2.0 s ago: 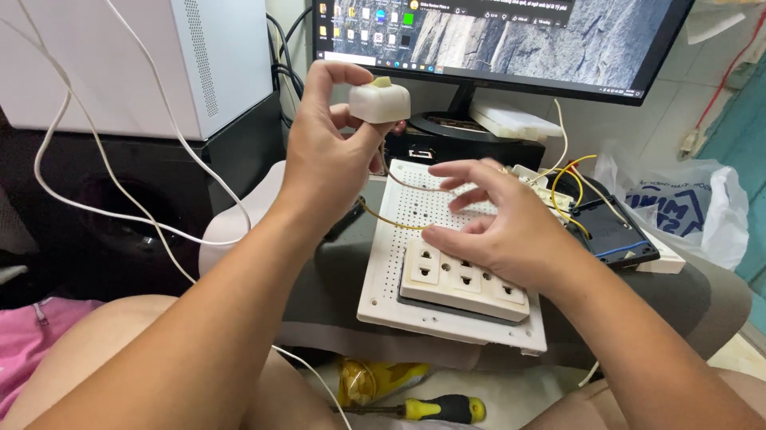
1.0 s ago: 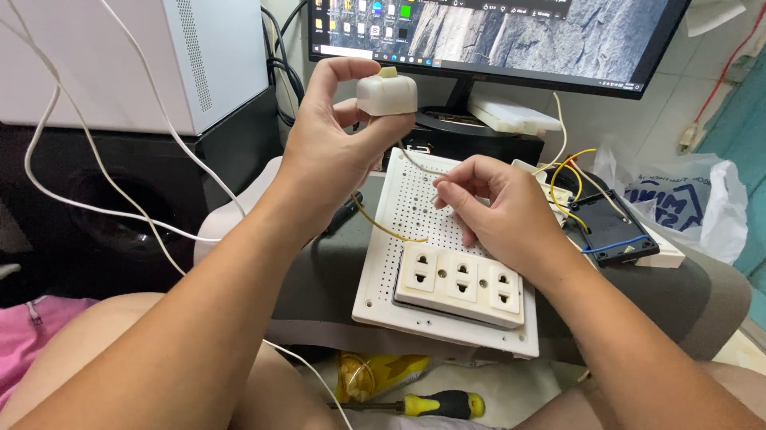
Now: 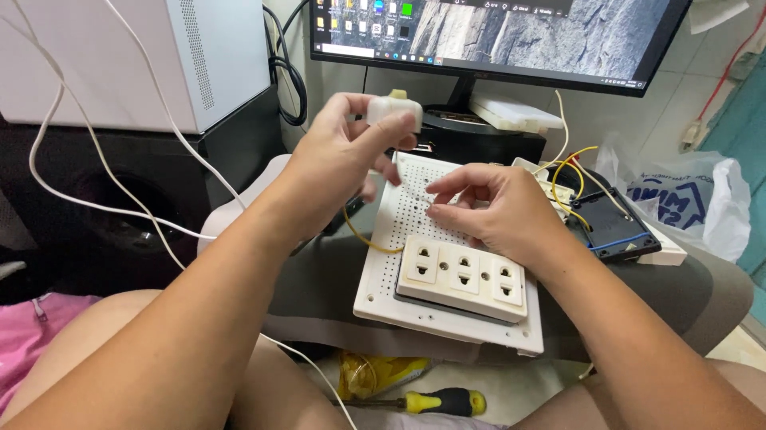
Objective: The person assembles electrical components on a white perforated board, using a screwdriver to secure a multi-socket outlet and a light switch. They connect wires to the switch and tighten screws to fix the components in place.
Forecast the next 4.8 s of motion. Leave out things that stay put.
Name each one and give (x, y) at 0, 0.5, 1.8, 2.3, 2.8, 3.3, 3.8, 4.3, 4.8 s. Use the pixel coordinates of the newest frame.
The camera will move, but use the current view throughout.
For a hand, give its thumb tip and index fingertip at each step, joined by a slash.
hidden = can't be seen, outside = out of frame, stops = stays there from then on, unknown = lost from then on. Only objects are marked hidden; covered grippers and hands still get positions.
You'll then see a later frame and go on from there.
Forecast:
white light switch with wires: (394, 111) (423, 103) (418, 129) (419, 152) (424, 171) (424, 183) (441, 190) (463, 178) (482, 163)
left hand: (410, 115)/(392, 113) (419, 111)/(425, 88) (431, 131)/(413, 117) (434, 154)/(421, 146) (435, 182)/(424, 155) (438, 206)/(424, 167) (439, 198)/(430, 168) (385, 182)/(392, 206) (409, 145)/(414, 136)
right hand: (427, 210)/(427, 199) (423, 207)/(414, 196) (420, 219)/(421, 214) (420, 219)/(426, 220) (418, 225)/(445, 225) (439, 215)/(452, 225) (420, 222)/(416, 155) (443, 189)/(445, 160) (466, 157)/(444, 155)

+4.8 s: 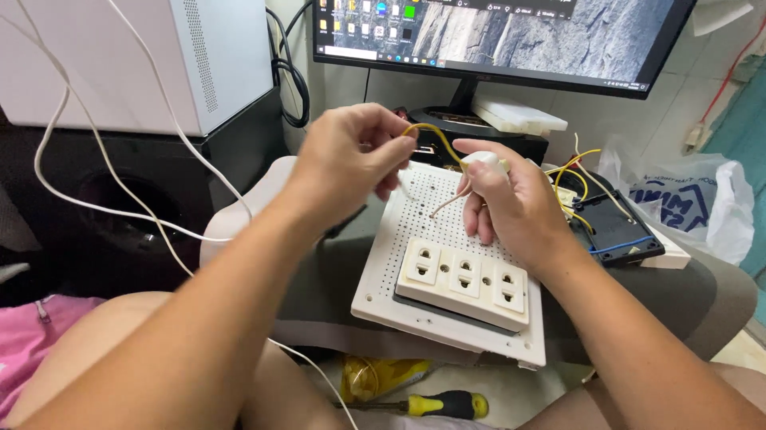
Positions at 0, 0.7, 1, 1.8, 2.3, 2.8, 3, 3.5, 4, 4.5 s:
white light switch with wires: (485, 166) (489, 166) (492, 167) (484, 168) (477, 176) (472, 182) (465, 190) (448, 199) (434, 207) (428, 217)
left hand: (412, 148)/(416, 138) (413, 159)/(419, 153) (430, 192)/(423, 188) (424, 200)/(417, 204) (423, 205)/(420, 207) (429, 207)/(427, 209) (423, 209)/(426, 211) (416, 208)/(420, 206) (442, 231)/(430, 184) (427, 246)/(426, 191)
right hand: (469, 160)/(446, 157) (472, 158)/(449, 151) (477, 156)/(457, 139) (472, 155)/(454, 138) (462, 170)/(453, 143) (448, 190)/(456, 135) (438, 207)/(457, 160) (427, 231)/(442, 177) (442, 244)/(445, 157) (432, 254)/(436, 176)

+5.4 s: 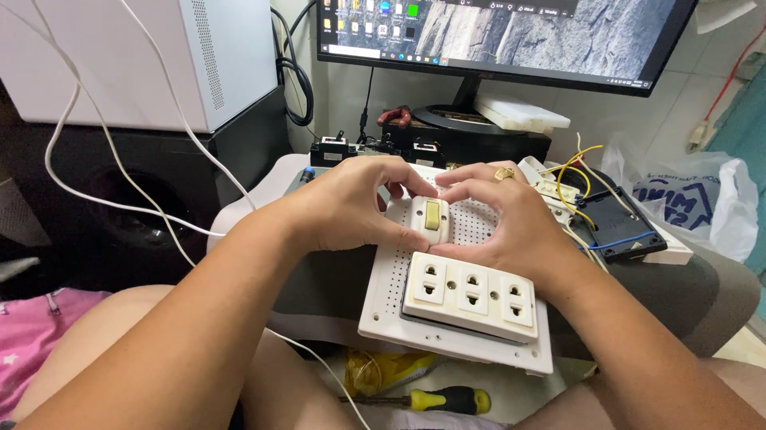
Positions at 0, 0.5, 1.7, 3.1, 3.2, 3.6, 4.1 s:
small metal screw: hidden hidden hidden hidden (386, 115) (432, 148) (440, 175)
left hand: (426, 250)/(427, 194) (424, 251)/(421, 195) (349, 140)/(376, 135) (351, 126)/(353, 127) (375, 124)/(382, 104) (425, 148)/(440, 141) (434, 176)/(443, 169)
right hand: (432, 257)/(439, 207) (429, 253)/(441, 205) (428, 255)/(440, 207) (431, 235)/(438, 199) stops

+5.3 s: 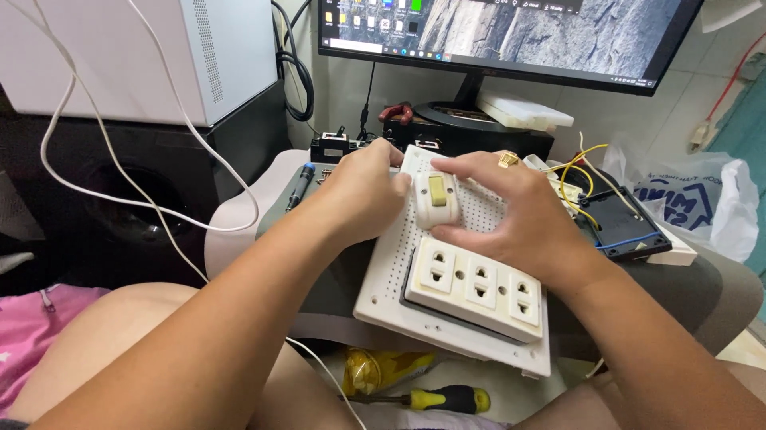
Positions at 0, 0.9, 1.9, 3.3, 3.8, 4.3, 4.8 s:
white light switch with wires: (436, 198) (469, 167) (468, 168) (433, 199) stops
white perforated board with socket outlet: (460, 254) (466, 225) (469, 223) (456, 244) stops
black-handled screwdriver: hidden hidden hidden (364, 193) (406, 86) (424, 102) (426, 101)
left hand: (402, 173)/(393, 158) (427, 133)/(448, 146) (424, 135)/(439, 148) (336, 199)/(339, 188) (405, 53)/(397, 1) (428, 88)/(426, 30) (426, 90)/(435, 34)
right hand: (433, 232)/(431, 169) (456, 201)/(473, 158) (459, 200)/(487, 173) (423, 216)/(427, 186) (424, 214)/(425, 185) (422, 214)/(423, 194) (423, 213)/(419, 193)

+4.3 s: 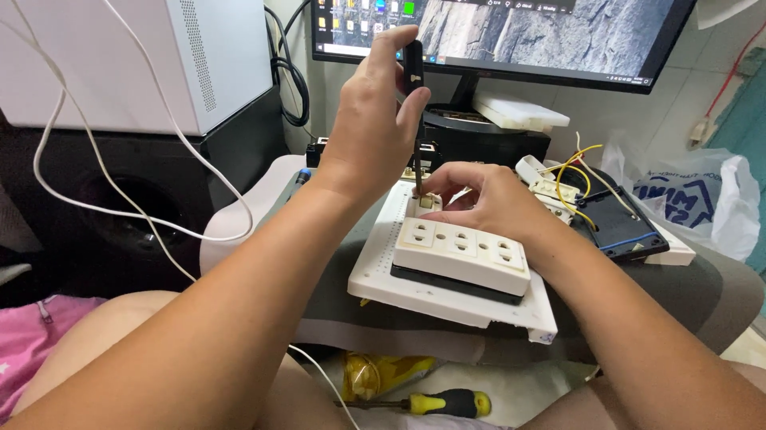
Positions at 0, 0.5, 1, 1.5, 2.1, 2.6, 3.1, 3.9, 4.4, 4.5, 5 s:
black-handled screwdriver: (415, 107) (416, 107) (415, 109) (423, 110) (428, 114) (426, 114) (430, 114) (430, 115) (426, 115) (426, 116) (439, 119)
left hand: (420, 93)/(417, 35) (419, 95)/(425, 39) (417, 91)/(411, 32) (423, 96)/(431, 38) (419, 98)/(440, 35) (433, 98)/(441, 38) (433, 101)/(442, 38) (426, 98)/(452, 42) (416, 100)/(443, 41) (431, 99)/(442, 40) (465, 102)/(470, 49)

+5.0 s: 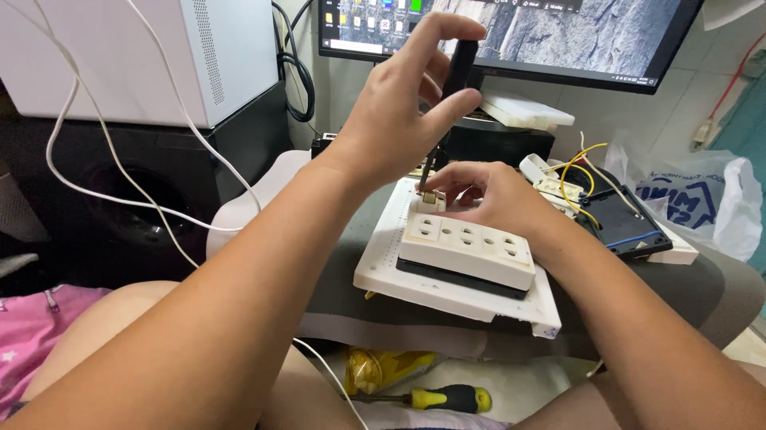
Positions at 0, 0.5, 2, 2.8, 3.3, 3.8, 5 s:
black-handled screwdriver: (446, 113) (436, 111) stops
left hand: (472, 97)/(479, 43) (443, 84)/(462, 37) (457, 84)/(462, 39) (443, 74)/(454, 34) (459, 87)/(468, 41) (453, 81)/(453, 43) (430, 78)/(450, 38)

